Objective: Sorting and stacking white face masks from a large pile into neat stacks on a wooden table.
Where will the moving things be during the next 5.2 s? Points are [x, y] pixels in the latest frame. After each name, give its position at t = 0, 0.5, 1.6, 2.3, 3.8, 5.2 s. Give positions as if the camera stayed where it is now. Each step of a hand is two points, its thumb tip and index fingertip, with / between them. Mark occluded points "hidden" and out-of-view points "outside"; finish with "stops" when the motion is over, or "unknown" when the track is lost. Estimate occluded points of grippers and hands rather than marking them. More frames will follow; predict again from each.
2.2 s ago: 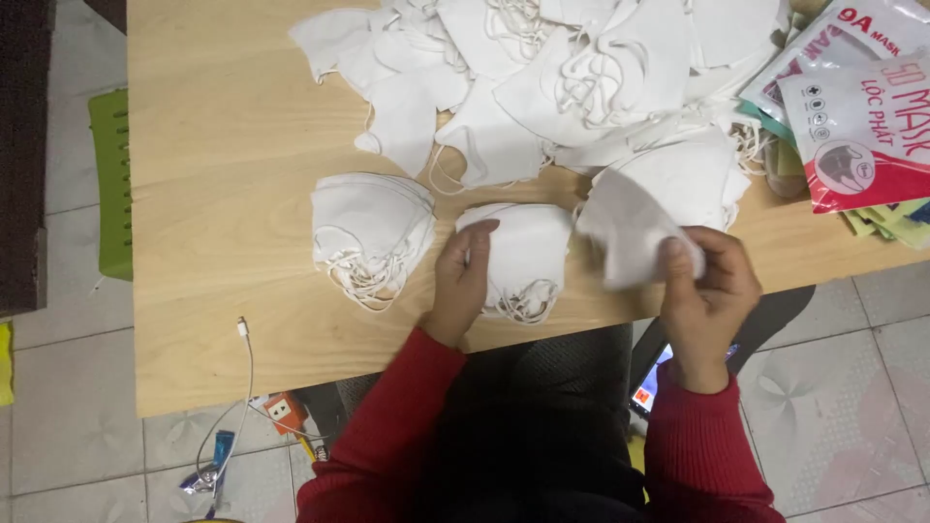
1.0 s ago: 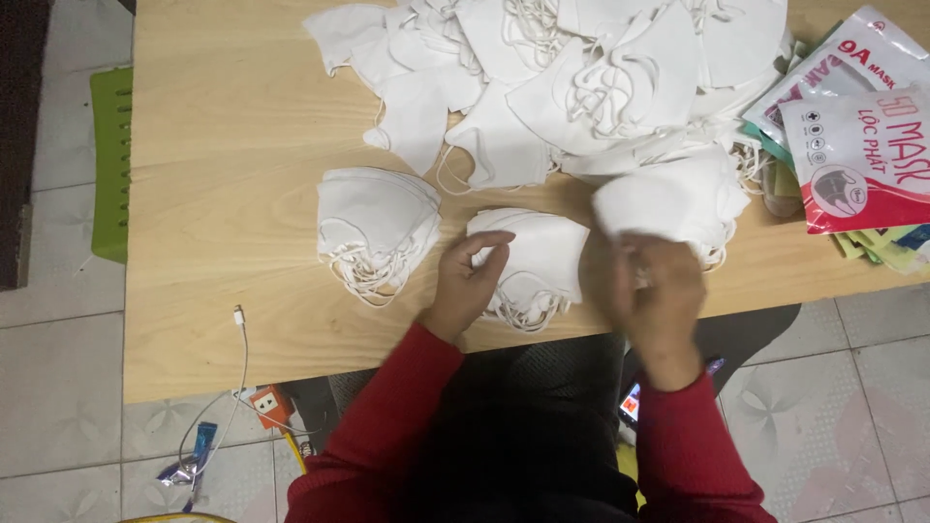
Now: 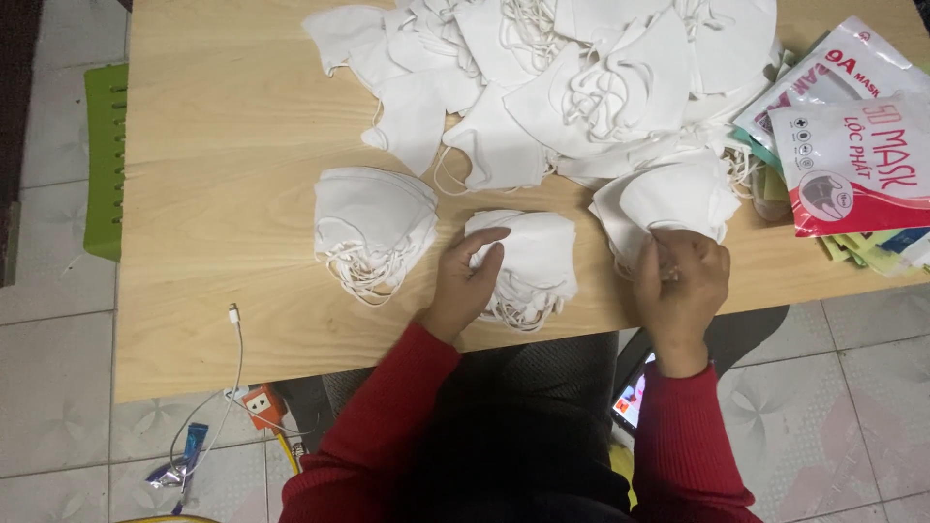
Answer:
stack of white face masks: [523, 270] [523, 270] [523, 270] [523, 270] [523, 270] [505, 171]
white face mask: [671, 202] [527, 245] hidden hidden hidden hidden
white face mask: hidden hidden hidden hidden [664, 209] [384, 189]
left hand: [498, 246]/[507, 231] [498, 237]/[510, 227] [497, 236]/[510, 235] [507, 243]/[510, 231] [500, 242]/[509, 240] [356, 220]/[318, 218]
right hand: [658, 236]/[656, 235] [521, 276]/[526, 273] [598, 238]/[606, 235] [538, 274]/[540, 270] [609, 243]/[629, 221] [467, 241]/[459, 225]

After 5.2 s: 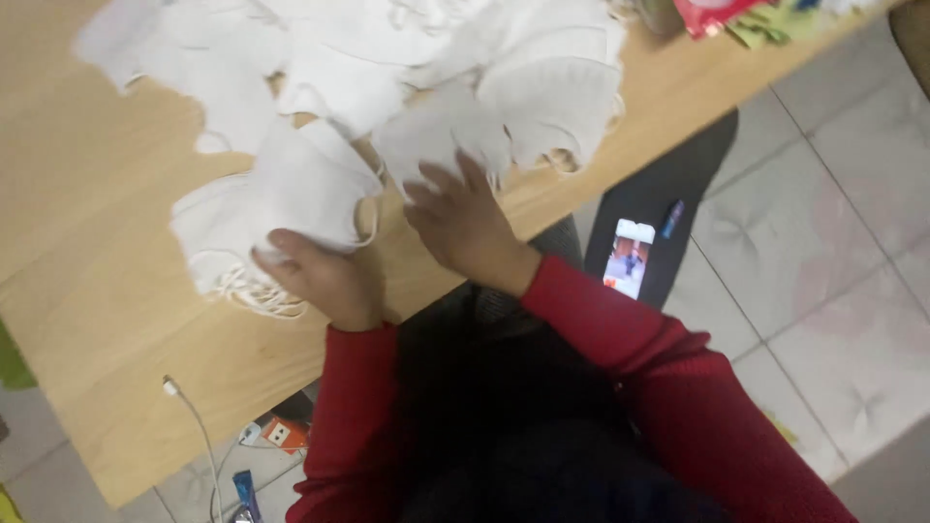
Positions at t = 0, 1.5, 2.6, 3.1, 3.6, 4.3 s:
stack of white face masks: [440, 142] [531, 187] stops
white face mask: [308, 186] [439, 252] hidden hidden hidden hidden
white face mask: hidden [535, 187] [531, 186] [453, 244] [449, 244] hidden
white face mask: hidden hidden hidden [538, 187] [533, 187] [457, 235]
left hand: [286, 223]/[253, 228] [423, 240]/[379, 206] [418, 244]/[425, 232] [414, 239]/[423, 233] [406, 247]/[416, 235] [409, 249]/[420, 246]
right hand: [415, 223]/[404, 208] [447, 274]/[440, 265] [527, 225]/[526, 223] [464, 276]/[464, 264] [528, 225]/[527, 216] [462, 275]/[454, 268]

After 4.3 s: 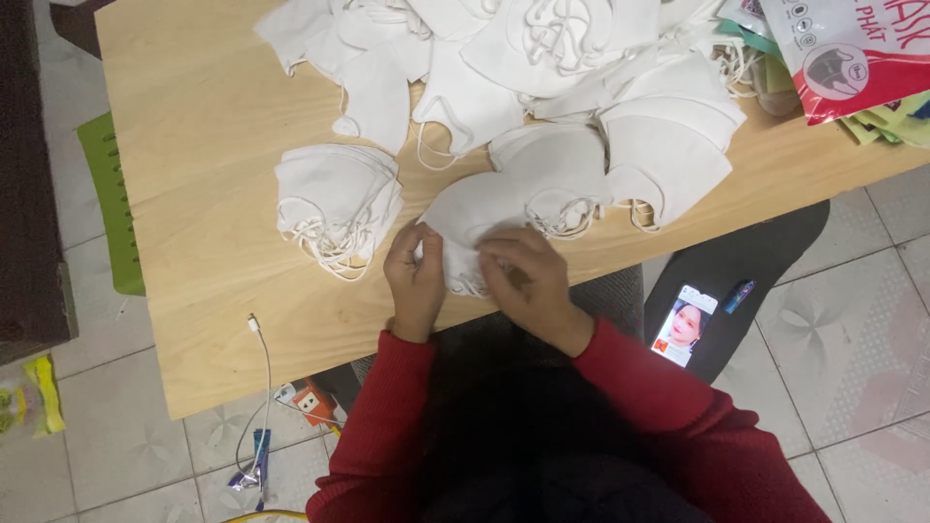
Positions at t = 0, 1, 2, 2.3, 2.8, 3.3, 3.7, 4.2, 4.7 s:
white face mask: hidden [577, 150] [566, 155] [553, 174] [478, 232] [484, 232] hidden hidden hidden
white face mask: hidden hidden hidden hidden [558, 159] [555, 160] [477, 223] [452, 230] [441, 230]
left hand: [431, 232]/[442, 230] [420, 232]/[428, 220] [441, 227]/[448, 219] [437, 227]/[444, 219] [443, 228]/[443, 217] [433, 228]/[443, 217] [419, 230]/[444, 226] [401, 221]/[416, 214] [395, 226]/[398, 208]
right hand: [482, 254]/[474, 247] [535, 204]/[540, 197] [570, 184]/[568, 187] [562, 200]/[565, 193] [506, 237]/[499, 224] [563, 190]/[558, 179] [491, 251]/[484, 240] [547, 212]/[539, 184] [571, 182]/[559, 167]

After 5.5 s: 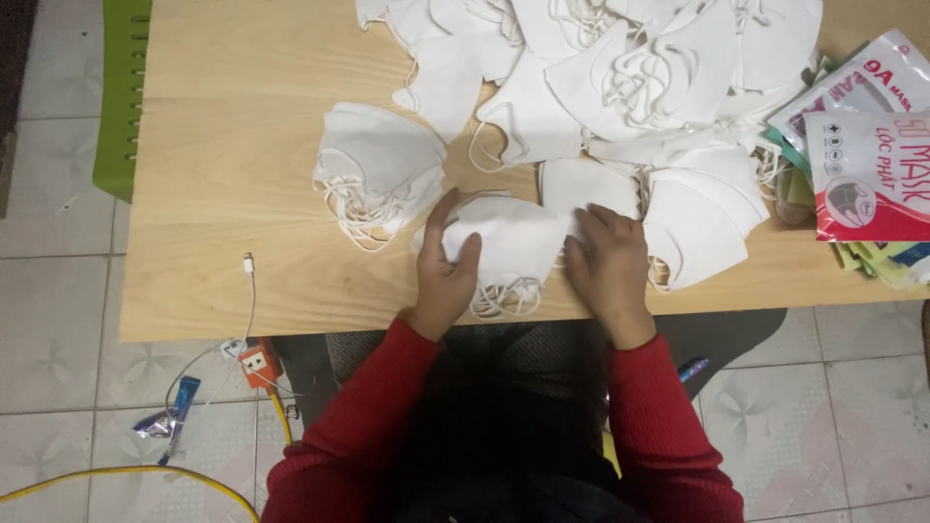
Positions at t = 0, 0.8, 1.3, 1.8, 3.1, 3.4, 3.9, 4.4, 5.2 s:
white face mask: [587, 192] [559, 223] [508, 248] hidden hidden hidden hidden hidden hidden
white face mask: hidden hidden [584, 196] [549, 237] [508, 246] [508, 246] hidden hidden hidden
white face mask: hidden hidden hidden hidden [589, 191] [594, 206] [509, 236] [507, 238] hidden
white face mask: hidden hidden hidden hidden hidden hidden [591, 189] [594, 197] [487, 229]
left hand: [473, 235]/[449, 192] [471, 233]/[483, 221] [461, 230]/[477, 229] [461, 228]/[475, 235] [456, 232]/[470, 222] [461, 231]/[471, 221] [449, 229]/[452, 227] [458, 235]/[456, 236] [448, 234]/[438, 251]
right hand: [573, 237]/[577, 214] [581, 249]/[581, 242] [531, 263]/[538, 232] [606, 237]/[624, 232] [600, 221]/[600, 211] [607, 229]/[608, 222] [572, 231]/[579, 211] [615, 225]/[615, 209] [568, 244]/[564, 226]

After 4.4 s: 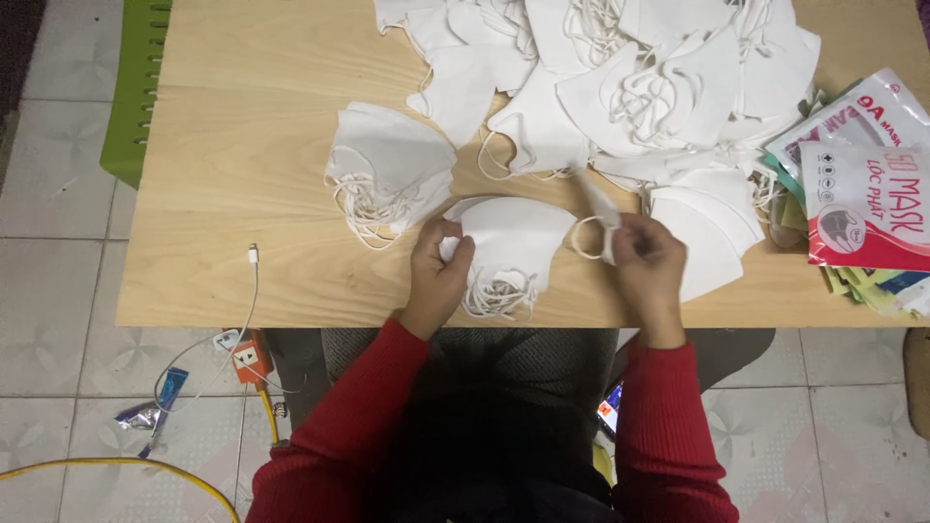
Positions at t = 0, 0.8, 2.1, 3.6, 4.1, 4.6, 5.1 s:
white face mask: [599, 208] [497, 230] hidden hidden hidden hidden hidden
stack of white face masks: [504, 254] [493, 247] [569, 217] stops
white face mask: hidden hidden hidden [577, 208] [577, 208] [593, 221] [499, 249]
left hand: [465, 236]/[464, 237] [459, 233]/[448, 249] [459, 242]/[467, 219] [452, 236]/[445, 204] [452, 241]/[463, 221] [447, 236]/[455, 220] [450, 236]/[478, 239]
right hand: [618, 235]/[619, 220] [574, 249]/[571, 232] [610, 235]/[605, 226] [476, 292]/[474, 281] [574, 246]/[573, 233] [569, 263]/[564, 248] [480, 291]/[477, 268]

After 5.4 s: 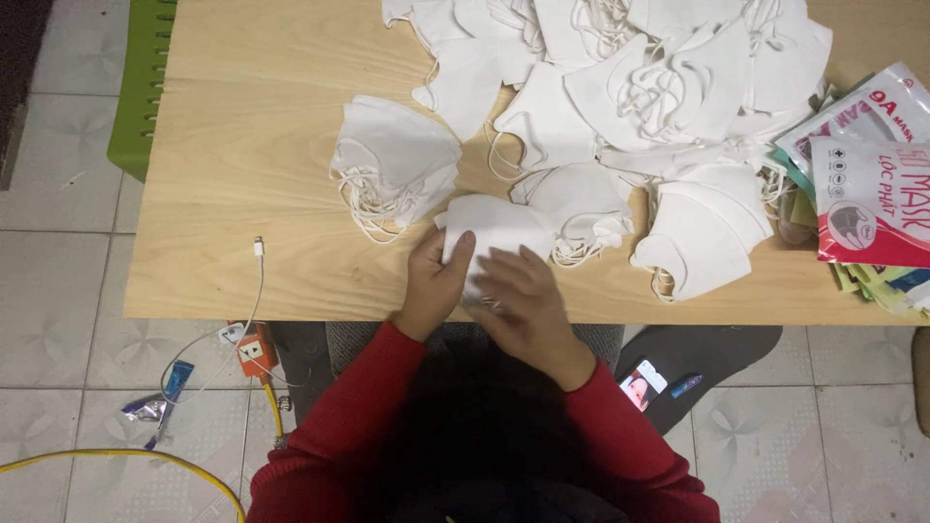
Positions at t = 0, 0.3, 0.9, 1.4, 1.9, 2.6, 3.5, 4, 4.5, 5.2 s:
white face mask: [581, 203] [581, 203] [581, 196] [587, 201] [495, 240] [495, 237] hidden hidden hidden hidden
white face mask: hidden hidden hidden hidden [579, 195] [561, 206] [502, 242] hidden hidden hidden
white face mask: hidden hidden hidden hidden hidden hidden [599, 198] [497, 244] [501, 243] hidden
white face mask: hidden hidden hidden hidden hidden hidden hidden [577, 200] [594, 198] [500, 237]
left hand: [467, 226]/[480, 241] [462, 236]/[434, 198] [456, 235]/[468, 216] [460, 230]/[464, 212] [460, 231]/[451, 195] [468, 230]/[476, 218] [466, 235]/[475, 217] [464, 232]/[473, 219] [465, 235]/[477, 224] [464, 230]/[466, 211]
right hand: [474, 300]/[477, 279] [551, 235]/[563, 214] [571, 241]/[577, 223] [608, 235]/[598, 233] [547, 243]/[555, 225] [562, 253]/[554, 244] [598, 224]/[594, 222] [534, 244]/[531, 237] [597, 226]/[594, 226] [561, 244]/[574, 227]

